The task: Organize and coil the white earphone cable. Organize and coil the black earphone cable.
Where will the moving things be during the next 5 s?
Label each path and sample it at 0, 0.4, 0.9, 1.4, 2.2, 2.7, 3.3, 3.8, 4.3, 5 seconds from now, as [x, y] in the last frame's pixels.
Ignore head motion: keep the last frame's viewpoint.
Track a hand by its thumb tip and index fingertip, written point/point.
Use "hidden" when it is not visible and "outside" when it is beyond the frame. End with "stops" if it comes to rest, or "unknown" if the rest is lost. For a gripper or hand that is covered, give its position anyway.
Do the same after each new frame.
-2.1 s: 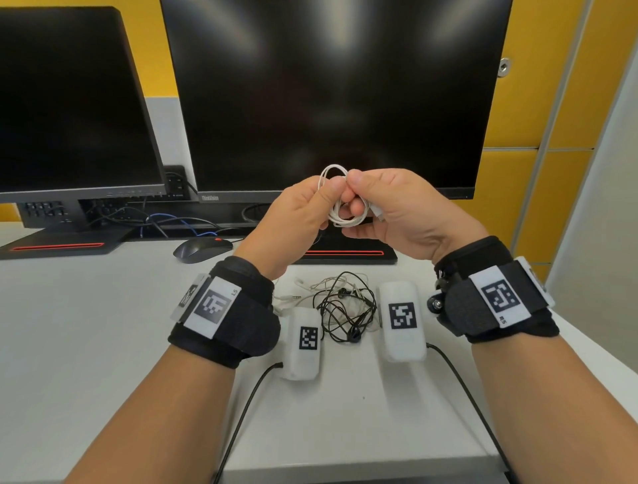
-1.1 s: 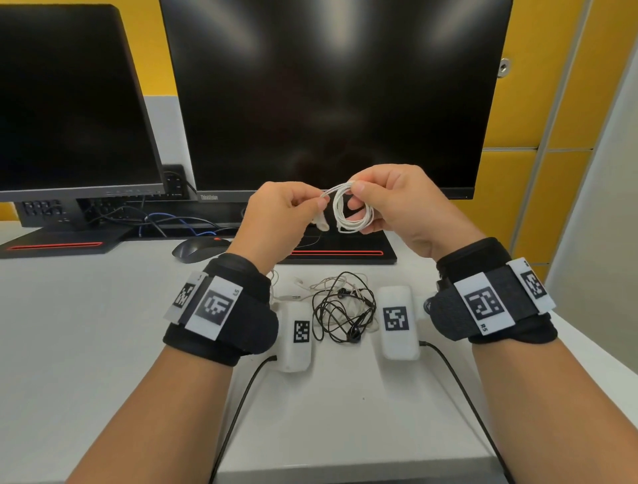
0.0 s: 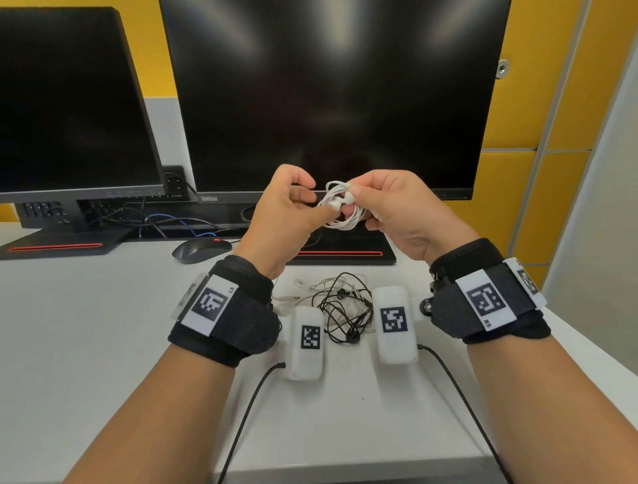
coiled white earphones: [342, 205] [343, 204] [346, 208] [349, 196] [356, 206] [367, 249] [404, 298] [404, 301] hidden hidden
black earphones: [344, 308] [344, 308] [344, 308] [344, 308] [344, 308] [344, 308] [351, 310] [347, 252] [353, 179] [325, 202]
loose off-white earphones: [308, 296] [308, 296] [308, 296] [308, 296] [308, 296] [308, 296] [308, 296] [337, 277] [325, 256] [309, 228]
left hand: [341, 206]/[320, 186] [343, 208]/[347, 194] [320, 198]/[322, 197] [344, 195]/[338, 206] [322, 198]/[325, 194] [345, 249]/[342, 247] [344, 302]/[349, 301] [344, 226]/[350, 230] [359, 191]/[352, 161] [290, 154]/[310, 171]
right hand: [347, 189]/[336, 193] [345, 187]/[338, 191] [360, 194]/[351, 186] [360, 182]/[357, 171] [362, 197]/[362, 188] [378, 240]/[370, 232] [410, 282]/[403, 281] [393, 253]/[371, 233] [351, 178]/[341, 200] [339, 186]/[328, 199]

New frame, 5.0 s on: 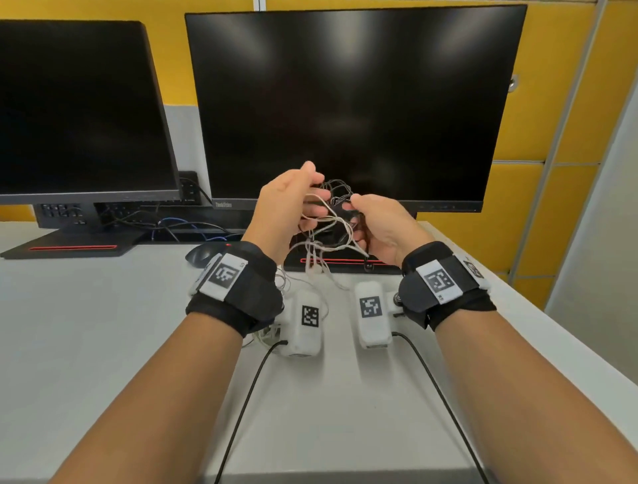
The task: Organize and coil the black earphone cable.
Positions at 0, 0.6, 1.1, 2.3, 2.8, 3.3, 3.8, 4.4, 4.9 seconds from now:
black earphones: [339, 212] [347, 201] [352, 194] [353, 229] [345, 235] [344, 267] [356, 255] [354, 196] [349, 254]
loose off-white earphones: [324, 237] [328, 270] [333, 298] [327, 286] [343, 277] [350, 263] [355, 277] [360, 297] [341, 270]
left hand: [307, 165]/[326, 181] [297, 199]/[317, 195] [333, 200]/[346, 215] [320, 188]/[334, 176] [352, 160]/[368, 129] [365, 240]/[351, 225] [317, 172]/[330, 187] [346, 247]/[364, 237] [342, 201]/[348, 195]
right hand: [352, 196]/[342, 208] [372, 172]/[358, 178] [374, 163]/[360, 167] [372, 214]/[369, 217] [339, 246]/[331, 242] [359, 185]/[346, 206] [361, 156]/[355, 190] [356, 79]/[356, 81] [360, 192]/[344, 187]

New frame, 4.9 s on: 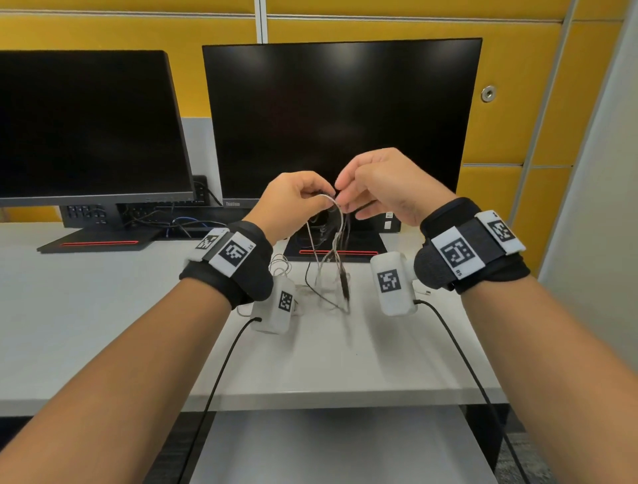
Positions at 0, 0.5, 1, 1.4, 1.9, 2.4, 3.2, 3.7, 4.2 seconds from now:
black earphones: [337, 239] [337, 251] [375, 202] [381, 168] [378, 141] [377, 140] [369, 165] [358, 215] [345, 229]
loose off-white earphones: [330, 250] [336, 266] [354, 284] [360, 277] [357, 280] [355, 266] [346, 282] [335, 261] [323, 244]
left hand: [331, 198]/[336, 193] [330, 196]/[329, 190] [321, 234]/[329, 237] [311, 254]/[327, 251] [341, 248]/[341, 254] [334, 236]/[329, 241] [340, 216]/[338, 229] [326, 154]/[332, 160] [341, 142]/[345, 140]
right hand: [344, 191]/[332, 187] [340, 194]/[334, 202] [382, 174]/[370, 173] [397, 134]/[385, 129] [404, 84]/[387, 81] [395, 80]/[381, 79] [381, 103]/[371, 106] [369, 199]/[360, 206] [347, 210]/[340, 210]

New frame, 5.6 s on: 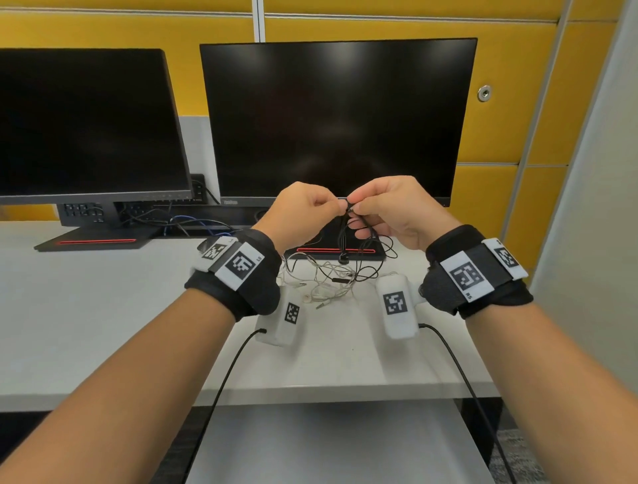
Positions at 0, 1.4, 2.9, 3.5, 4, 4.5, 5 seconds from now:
black earphones: [357, 239] [354, 241] [350, 245] [349, 249] [349, 249] [332, 242] [342, 245]
left hand: [344, 196]/[344, 212] [354, 221]/[346, 225] [332, 222]/[335, 242] [334, 236]/[333, 254] [332, 218]/[328, 242] [310, 204]/[311, 231] [323, 207]/[330, 222]
right hand: [357, 207]/[348, 200] [354, 203]/[351, 189] [371, 200]/[356, 181] [365, 201]/[357, 184] [363, 219]/[354, 194] [361, 226]/[366, 237] [358, 219]/[352, 212]

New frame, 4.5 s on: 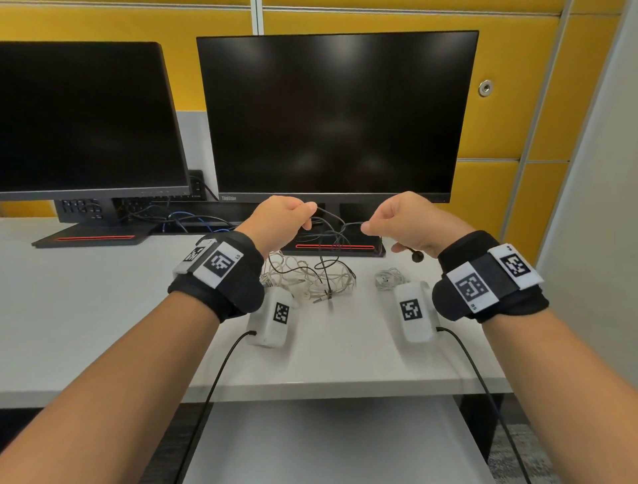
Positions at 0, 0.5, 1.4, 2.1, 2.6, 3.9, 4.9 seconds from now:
left hand: [309, 199]/[310, 227] [322, 202]/[328, 218] [339, 197]/[345, 206] [326, 198]/[334, 207] [312, 188]/[324, 196] [329, 209]/[332, 205] [325, 209]/[336, 210]
right hand: [360, 221]/[366, 233] [357, 214]/[351, 208] [342, 216]/[342, 223] [349, 201]/[350, 194] [344, 230]/[339, 230] [346, 215]/[333, 215] [352, 209]/[350, 213]

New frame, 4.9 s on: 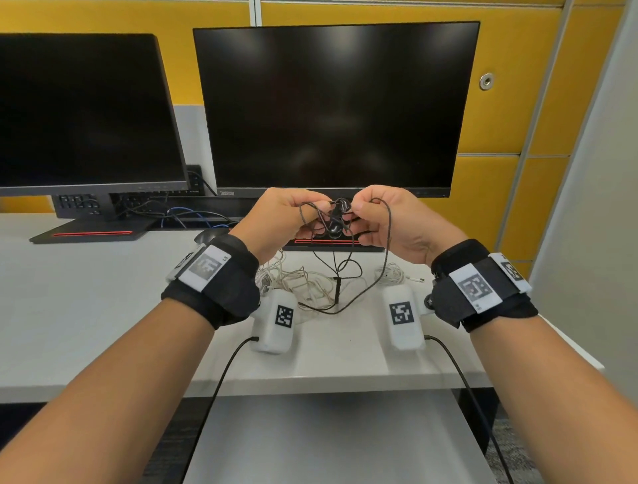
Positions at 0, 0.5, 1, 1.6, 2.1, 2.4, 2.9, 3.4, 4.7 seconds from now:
black earphones: [340, 234] [333, 245] [337, 248] [349, 245] [340, 244] [346, 225] [336, 205] [343, 193] [335, 183]
loose off-white earphones: [315, 287] [315, 287] [315, 287] [315, 287] [315, 287] [325, 284] [341, 286] [335, 291] [336, 297]
left hand: [324, 203]/[335, 204] [307, 206]/[315, 193] [326, 215]/[332, 223] [343, 215]/[347, 221] [330, 230]/[331, 223] [324, 209]/[327, 205] [310, 189]/[306, 187] [334, 144]/[327, 140] [335, 123]/[328, 116]
right hand: [351, 203]/[349, 207] [350, 229]/[348, 232] [353, 201]/[350, 204] [355, 187]/[347, 191] [373, 153]/[362, 160] [382, 129]/[385, 133] [406, 126]/[379, 146] [337, 253]/[338, 225] [354, 151]/[334, 165]

